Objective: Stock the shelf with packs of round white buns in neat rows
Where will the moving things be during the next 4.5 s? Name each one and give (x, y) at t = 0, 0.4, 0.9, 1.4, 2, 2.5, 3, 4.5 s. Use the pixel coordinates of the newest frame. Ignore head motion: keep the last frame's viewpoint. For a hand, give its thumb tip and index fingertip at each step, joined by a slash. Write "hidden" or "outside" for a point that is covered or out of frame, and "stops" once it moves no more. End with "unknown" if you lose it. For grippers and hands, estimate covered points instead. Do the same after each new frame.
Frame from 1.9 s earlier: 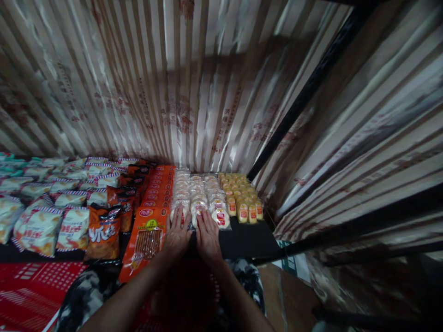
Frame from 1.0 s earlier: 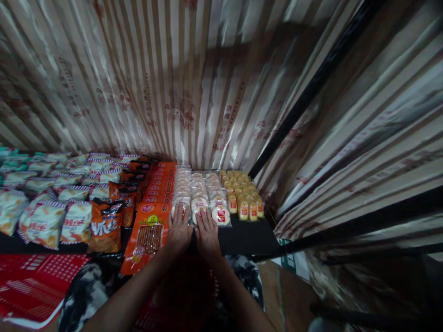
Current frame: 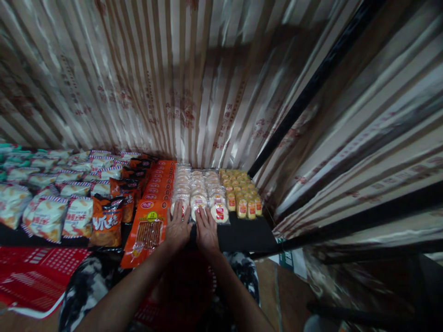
left hand: (190, 222)/(190, 207) (190, 223)/(190, 208) (192, 223)/(197, 209) (200, 227)/(199, 211) (204, 230)/(202, 216) (200, 226)/(204, 216) (190, 172)/(194, 172) (196, 168)/(196, 169)
right hand: (198, 224)/(195, 212) (200, 225)/(197, 211) (203, 226)/(197, 211) (206, 225)/(200, 212) (205, 211)/(202, 203) (207, 201)/(203, 194) (206, 174)/(202, 168) unknown

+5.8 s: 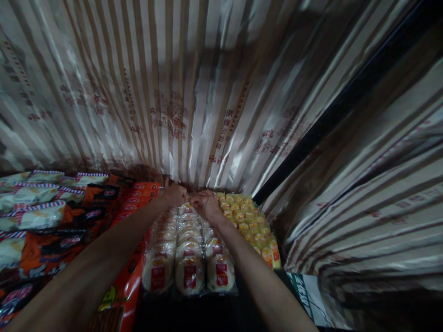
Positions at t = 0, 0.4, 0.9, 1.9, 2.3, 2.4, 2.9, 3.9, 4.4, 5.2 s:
left hand: (186, 198)/(184, 201) (186, 198)/(185, 201) (186, 198)/(185, 202) (183, 205)/(185, 206) (184, 205)/(184, 206) (183, 204)/(185, 205) (183, 212)/(186, 214) (182, 213)/(185, 214) (184, 216)/(186, 215) (179, 221)/(183, 222)
right hand: (193, 203)/(190, 203) (192, 207)/(189, 209) (193, 204)/(191, 205) (192, 215)/(188, 218) (192, 214)/(190, 215) (192, 213)/(190, 215) (194, 212)/(191, 213) (193, 223)/(190, 225) (194, 221)/(190, 221) (193, 239)/(189, 239)

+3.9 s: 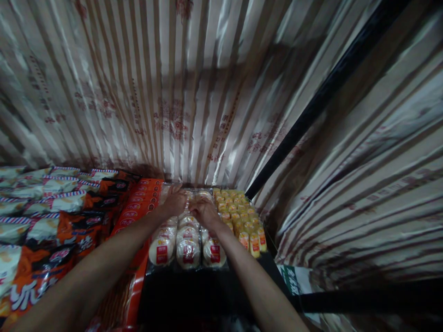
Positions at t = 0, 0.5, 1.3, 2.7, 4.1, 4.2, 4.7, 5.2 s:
left hand: (183, 204)/(185, 205) (185, 206)/(186, 205) (180, 209)/(183, 211) (181, 219)/(182, 219) (179, 220)/(182, 222) (180, 220)/(182, 222) (180, 218)/(183, 218) (181, 260)/(184, 251)
right hand: (192, 212)/(189, 213) (193, 210)/(189, 211) (192, 224)/(188, 224) (192, 221)/(189, 222) (191, 236)/(190, 223) (190, 239)/(190, 225) (194, 237)/(191, 231) (199, 240)/(194, 235)

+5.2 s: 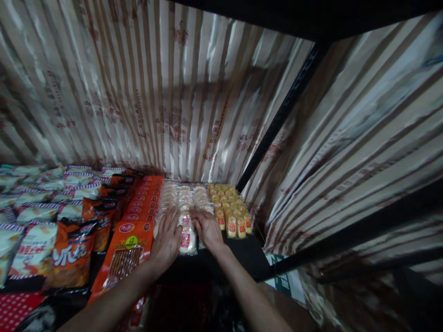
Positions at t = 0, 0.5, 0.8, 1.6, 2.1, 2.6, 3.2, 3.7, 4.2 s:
pack of round white buns: (186, 241) (185, 241) (184, 242) (184, 241) (184, 236) (186, 231) stops
left hand: (181, 235)/(183, 229) (183, 276)/(188, 256) (189, 283)/(189, 259) (182, 288)/(188, 260) (188, 277)/(192, 255) (189, 268)/(191, 246) (189, 261)/(190, 244) (188, 259)/(190, 246) (182, 252)/(188, 238)
right hand: (195, 220)/(191, 217) (196, 247)/(194, 237) (193, 246)/(195, 233) (194, 241)/(193, 233) (195, 234)/(194, 227) (194, 234)/(194, 222) (192, 240)/(186, 234) (194, 242)/(187, 234) (203, 241)/(197, 232)

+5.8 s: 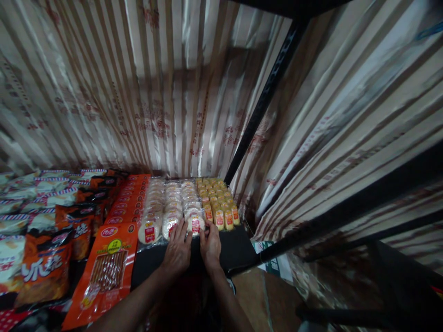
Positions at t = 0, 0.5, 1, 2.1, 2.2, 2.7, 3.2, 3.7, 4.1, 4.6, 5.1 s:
left hand: (187, 244)/(193, 232) (188, 244)/(194, 234) (181, 225)/(187, 218) (182, 182)/(185, 180) (182, 182)/(185, 182) (182, 180)/(184, 182) (184, 181)/(186, 181) (183, 183)/(185, 184) (182, 183)/(185, 184) (183, 188)/(183, 188) (184, 187)/(185, 188)
right hand: (204, 229)/(205, 222) (200, 230)/(200, 224) (206, 221)/(202, 217) (195, 179)/(191, 178) (195, 179)/(191, 179) (195, 178)/(192, 179) (195, 184)/(192, 186) (193, 182)/(192, 184) (193, 183)/(191, 184) (193, 182)/(191, 184) (196, 185)/(193, 187)

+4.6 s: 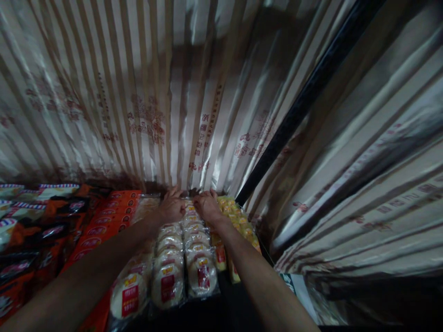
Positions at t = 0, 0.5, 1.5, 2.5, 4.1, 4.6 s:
left hand: (182, 211)/(183, 211) (184, 209)/(185, 211) (182, 210)/(186, 210) (184, 220)/(182, 221) (183, 228)/(186, 231) (184, 225)/(185, 224)
right hand: (196, 203)/(193, 205) (201, 208)/(197, 210) (200, 211)/(196, 210) (200, 209)/(198, 210) (202, 215)/(198, 214) unknown

